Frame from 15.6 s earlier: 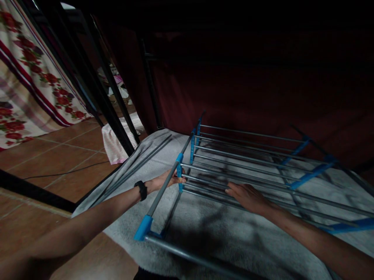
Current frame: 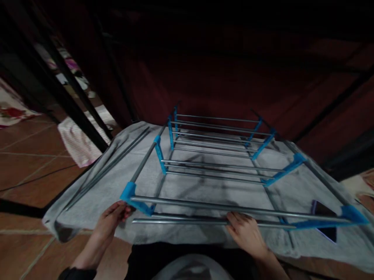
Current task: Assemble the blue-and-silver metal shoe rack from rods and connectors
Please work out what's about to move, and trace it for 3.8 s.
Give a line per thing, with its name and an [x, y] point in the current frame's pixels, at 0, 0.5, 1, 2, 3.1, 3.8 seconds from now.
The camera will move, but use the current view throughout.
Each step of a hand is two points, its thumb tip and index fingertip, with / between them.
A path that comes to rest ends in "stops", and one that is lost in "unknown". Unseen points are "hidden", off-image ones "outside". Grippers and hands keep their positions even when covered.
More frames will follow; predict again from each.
silver metal rod: [215, 223] [218, 224] [220, 230] [222, 225] [222, 227] [218, 219]
left hand: [130, 205]/[128, 207] [141, 215]/[141, 218] [151, 229]/[151, 226] [159, 214]/[162, 216] [158, 215]/[161, 215] [178, 232]/[177, 230]
right hand: [231, 224]/[227, 222] [231, 223]/[228, 220] [232, 230]/[229, 226] [233, 229]/[234, 224] [245, 235]/[236, 236] [231, 223]/[231, 223]

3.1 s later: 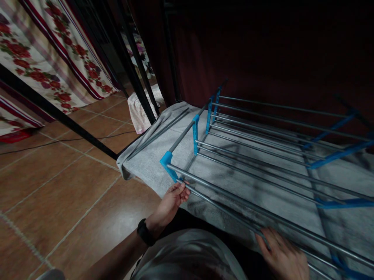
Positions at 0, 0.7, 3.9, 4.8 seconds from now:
silver metal rod: [247, 222] [242, 213] [241, 205] [244, 212]
left hand: [186, 185]/[188, 187] [201, 207]/[199, 204] [361, 270]/outside [173, 188]/[172, 184]
right hand: [273, 243]/[259, 238] [257, 223]/[256, 223] outside [244, 218]/[242, 211]

